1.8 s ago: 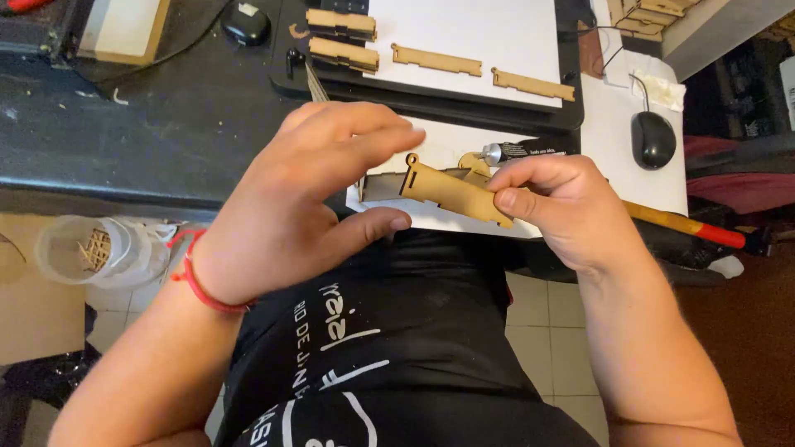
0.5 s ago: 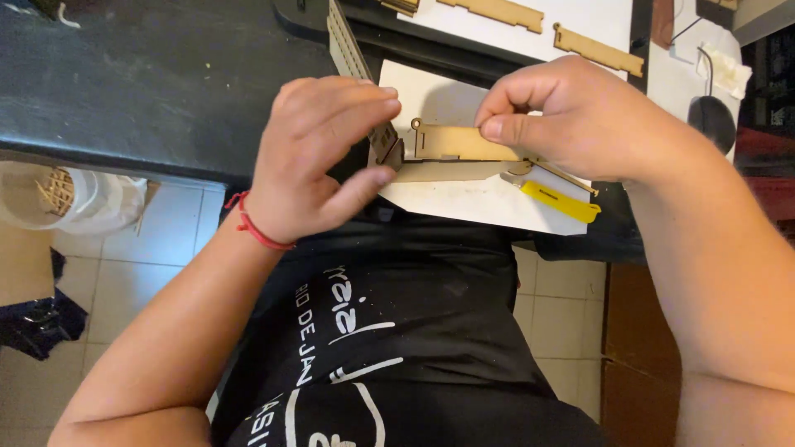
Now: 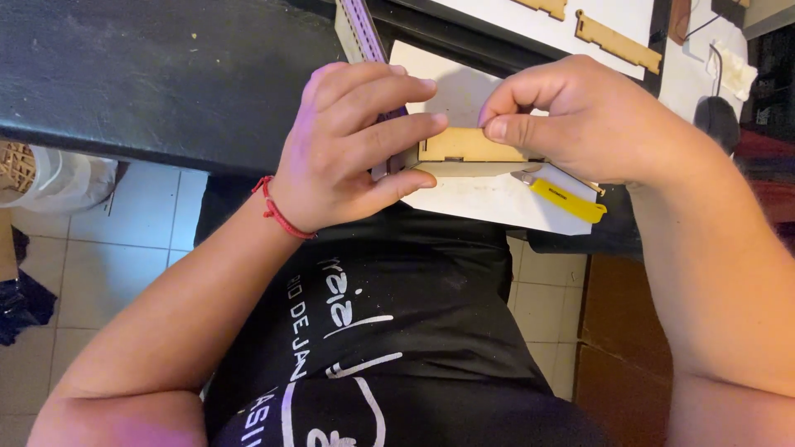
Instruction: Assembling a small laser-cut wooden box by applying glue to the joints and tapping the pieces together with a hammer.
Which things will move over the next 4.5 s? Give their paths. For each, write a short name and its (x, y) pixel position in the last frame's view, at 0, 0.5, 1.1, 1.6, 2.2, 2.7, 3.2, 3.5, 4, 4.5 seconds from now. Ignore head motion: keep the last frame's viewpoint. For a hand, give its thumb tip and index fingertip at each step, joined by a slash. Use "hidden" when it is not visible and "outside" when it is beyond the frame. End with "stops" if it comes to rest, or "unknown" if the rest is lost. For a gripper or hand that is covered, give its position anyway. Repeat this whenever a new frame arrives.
notched wooden side panel: (470, 145) (465, 144) (461, 142) (457, 143) (466, 142) (492, 140) (492, 144) (491, 143) (491, 144) (468, 141)
wooden box with hinged lid: (429, 168) (440, 167) (451, 164) (449, 163) (459, 163) (487, 162) (488, 165) (487, 164) (484, 165) (461, 164)
left hand: (432, 181)/(441, 124) (425, 169)/(434, 141) (436, 152)/(430, 148) (440, 143)/(426, 149) (439, 158)/(435, 152) (443, 137)/(441, 150) (455, 152)/(457, 153) (450, 153)/(455, 147) (454, 155)/(443, 159) (460, 145)/(443, 158)
right hand: (488, 127)/(495, 146) (484, 128)/(488, 143) (474, 148)/(462, 138) (472, 145)/(474, 145) (479, 145)/(469, 130) (528, 163)/(542, 131) (522, 154)/(543, 137) (523, 157)/(545, 137) (528, 161)/(543, 140) (486, 153)/(480, 154)

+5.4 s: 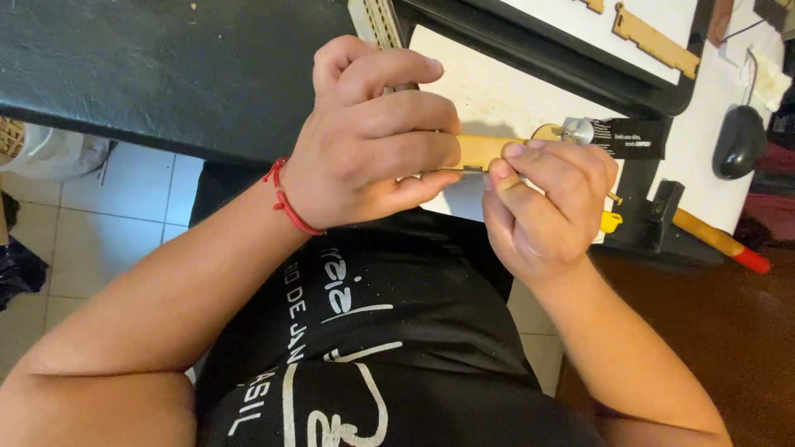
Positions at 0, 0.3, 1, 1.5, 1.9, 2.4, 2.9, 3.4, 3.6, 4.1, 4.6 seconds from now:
notched wooden side panel: (479, 151) (487, 153) (513, 158) (532, 165) (525, 162) (520, 159) (491, 161) (451, 156) (508, 151) (480, 146) (428, 163)
wooden box with hinged lid: (465, 173) (474, 175) (490, 181) (518, 191) (512, 184) (511, 181) (462, 182) (414, 163) (415, 167) (391, 158) (393, 158)
hammer with red-tipped wooden handle: (702, 231) (702, 231) (702, 231) (702, 231) (693, 227) (686, 227) (734, 239) (591, 186) (576, 197) (581, 203) (594, 196)
left hand: (466, 158)/(452, 155) (462, 164)/(455, 156) (483, 187)/(473, 172) (492, 181)/(463, 175) (484, 174)/(454, 174) (481, 171)/(449, 163) (461, 177)/(459, 100) (470, 176)/(466, 94) (473, 179)/(470, 93) (399, 161)/(425, 122) (431, 168)/(410, 132)
right hand: (497, 160)/(496, 176) (503, 159)/(500, 176) (519, 173)/(508, 186) (608, 186)/(601, 183) (734, 242)/(735, 233) (707, 259)/(705, 217) (717, 263)/(715, 266) (598, 238)/(614, 196) (583, 240)/(587, 192) (586, 238)/(597, 205) (597, 239)/(602, 198)

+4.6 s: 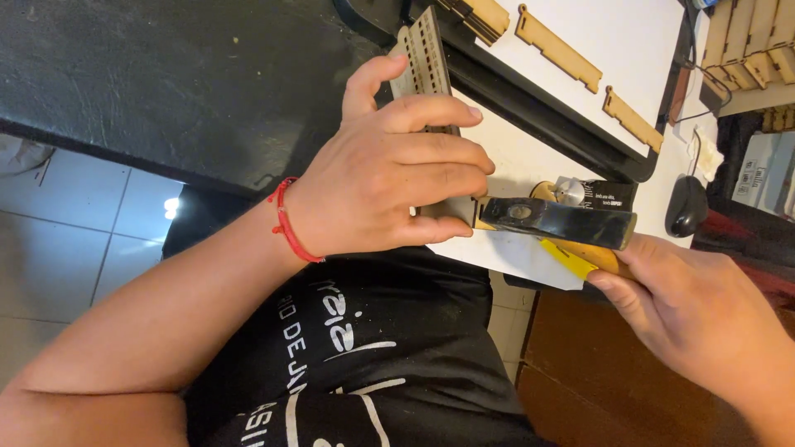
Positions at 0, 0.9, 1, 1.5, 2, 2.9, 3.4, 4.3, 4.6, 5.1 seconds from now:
notched wooden side panel: (487, 217) (487, 218) (485, 219) (532, 207) (498, 210) (600, 224) (600, 229) (579, 222) (591, 218) (558, 221)
wooden box with hinged lid: (453, 209) (462, 212) (462, 212) (457, 214) (462, 212) (586, 232) (595, 244) (569, 233) (575, 234) (541, 239)
hammer with red-tipped wooden handle: (581, 242) (583, 244) (583, 245) (570, 258) (612, 255) (622, 272) (667, 291) (660, 283) stops
left hand: (486, 221)/(474, 188) (470, 254)/(477, 182) (473, 234)/(484, 180) (483, 211)/(470, 180) (477, 227)/(478, 179) (581, 213)/(560, 243) (587, 235)/(569, 247) (569, 226)/(561, 231) (555, 215)/(538, 236) (523, 216)/(543, 227)
right hand: (602, 287)/(605, 251) (602, 285)/(608, 251) (602, 287)/(610, 255) (589, 297)/(600, 268) (614, 289)/(646, 307) (623, 304)/(626, 272) (665, 310)/(668, 297) (547, 232)/(571, 200) (569, 233)/(574, 232) (557, 225)/(578, 230)

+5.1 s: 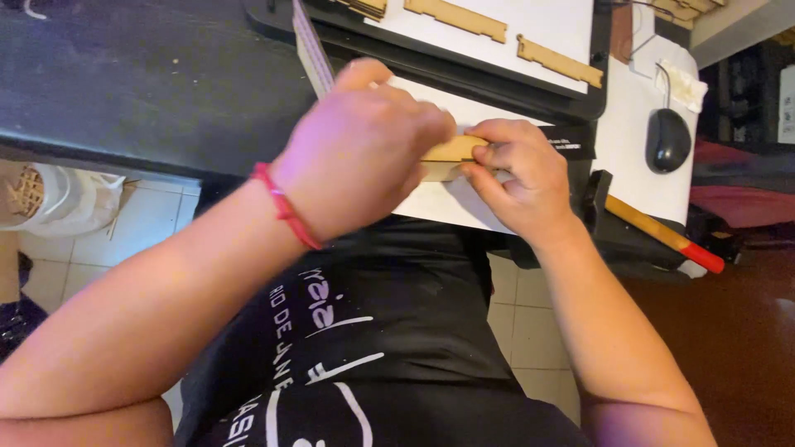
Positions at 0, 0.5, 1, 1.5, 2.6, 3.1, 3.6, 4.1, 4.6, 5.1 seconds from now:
notched wooden side panel: (450, 150) (405, 146) (401, 143) (397, 143) (394, 147) (403, 146) (408, 138) (405, 140) (405, 127) (398, 148)
wooden box with hinged lid: (440, 171) (401, 173) (400, 172) (402, 174) (389, 172) (392, 171) (397, 169) (382, 166) (360, 153) (393, 170)
hammer with red-tipped wooden handle: (646, 225) (646, 225) (646, 225) (646, 225) (646, 225) (646, 225) (646, 225) (646, 225) (646, 225) (629, 222)
left hand: (403, 147)/(424, 153) (401, 158)/(375, 156) (401, 157)/(372, 159) (396, 174)/(398, 116) (359, 164)/(390, 134) (370, 157)/(401, 124) (373, 144)/(403, 133) (352, 153)/(375, 126) (377, 147)/(365, 126) (390, 167)/(366, 140)
right hand: (464, 161)/(482, 160) (397, 166)/(413, 155) (404, 152)/(420, 164) (406, 158)/(421, 162) (404, 161)/(422, 166) (404, 160)/(422, 167) (408, 152)/(425, 163) (411, 153)/(422, 157) (514, 152)/(519, 138) (643, 258)/(639, 212)

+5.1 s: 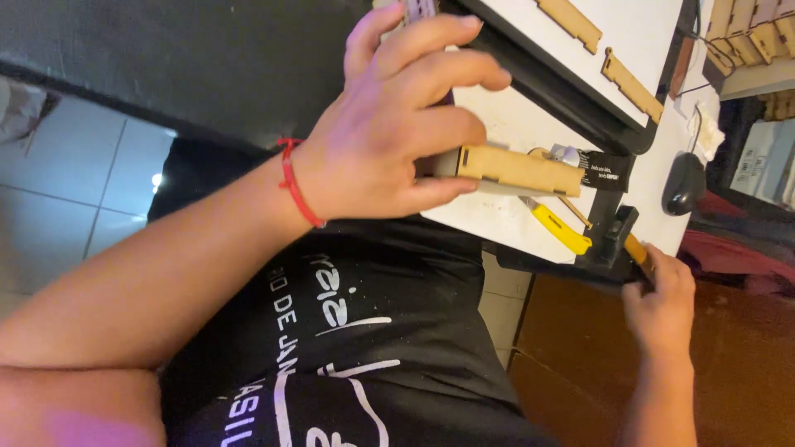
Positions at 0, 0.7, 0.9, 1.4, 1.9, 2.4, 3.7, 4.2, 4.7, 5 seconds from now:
notched wooden side panel: (519, 171) (520, 165) (523, 163) (527, 165) (527, 165) (564, 173) (538, 164) stops
wooden box with hinged lid: (484, 186) (492, 184) (491, 182) (495, 183) (495, 184) (534, 191) (513, 185) stops
hammer with red-tipped wooden handle: (636, 252) (604, 193) (619, 185) (679, 178) (624, 178) (767, 247) (666, 262) stops
left hand: (486, 184)/(470, 147) (481, 183)/(474, 126) (476, 201)/(485, 116) (478, 198)/(482, 126) (487, 195)/(488, 124) (521, 211)/(533, 128) (562, 98)/(556, 125) (341, 148)/(323, 179) (406, 109)/(415, 87) (444, 69)/(501, 23)
right hand: (639, 288)/(648, 245) (608, 261)/(615, 182) (615, 258)/(612, 186) (658, 248)/(664, 166) (620, 254)/(617, 163) (736, 285)/(758, 236) (720, 324)/(715, 333) unknown

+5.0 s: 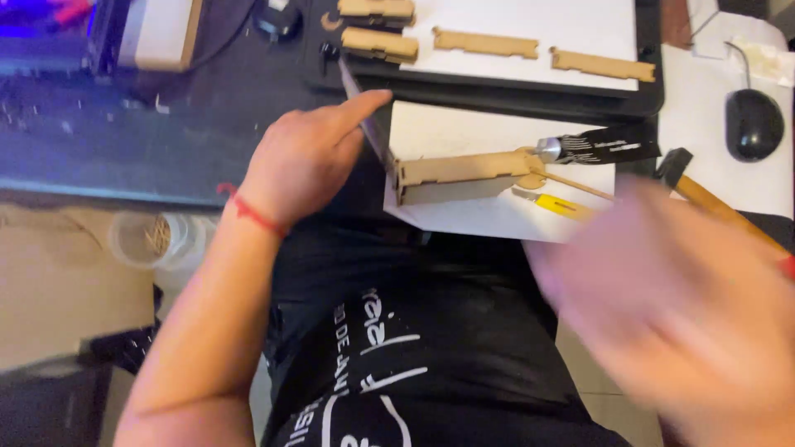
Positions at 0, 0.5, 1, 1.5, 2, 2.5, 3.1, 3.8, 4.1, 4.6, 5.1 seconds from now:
notched wooden side panel: (465, 168) (459, 199) (475, 200) (439, 228) (456, 254) (403, 192) (442, 190) (427, 194) (429, 193) (465, 175) (442, 195)
wooden box with hinged lid: (453, 190) (438, 190) (438, 198) (436, 203) (451, 214) (414, 156) (434, 156) (405, 159) (405, 156) (438, 138) (424, 153)
left hand: (357, 134)/(383, 95) (358, 152)/(360, 160) (371, 171)/(360, 136) (374, 163)/(392, 123) (384, 161)/(395, 132) (384, 174)/(364, 66) (416, 192)/(438, 108) (355, 195)/(341, 148) (353, 216)/(351, 206) (446, 200)/(449, 188) (420, 194)/(427, 194)
right hand: (570, 277)/(561, 266) (473, 211)/(468, 183) (478, 212)/(481, 182) (465, 220)/(457, 212) (469, 234)/(473, 235) (425, 189)/(418, 182) (460, 232)/(466, 193) (462, 235)/(460, 192) (478, 248)/(474, 225) (516, 251)/(516, 229) (517, 251)/(519, 230)

